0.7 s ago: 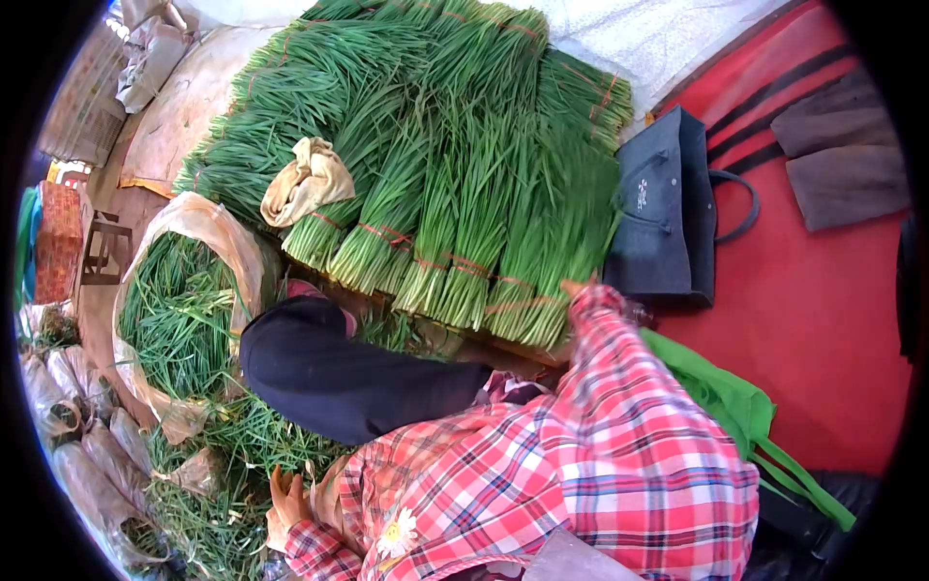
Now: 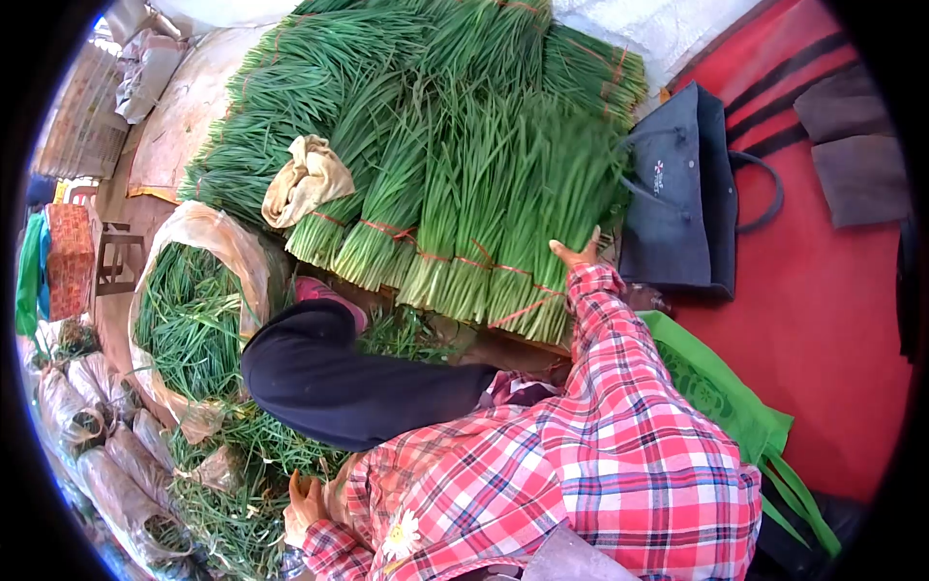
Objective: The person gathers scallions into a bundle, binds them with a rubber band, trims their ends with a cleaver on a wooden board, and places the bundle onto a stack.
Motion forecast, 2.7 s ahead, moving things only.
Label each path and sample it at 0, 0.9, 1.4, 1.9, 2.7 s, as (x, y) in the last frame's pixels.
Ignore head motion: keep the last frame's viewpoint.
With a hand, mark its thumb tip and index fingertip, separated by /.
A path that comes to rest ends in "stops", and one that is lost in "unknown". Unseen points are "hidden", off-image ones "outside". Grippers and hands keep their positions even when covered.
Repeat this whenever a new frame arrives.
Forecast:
right hand: (558, 243)/(605, 235) (580, 206)/(592, 196) (560, 176)/(560, 181) (325, 237)/(305, 229) (585, 248)/(603, 250)

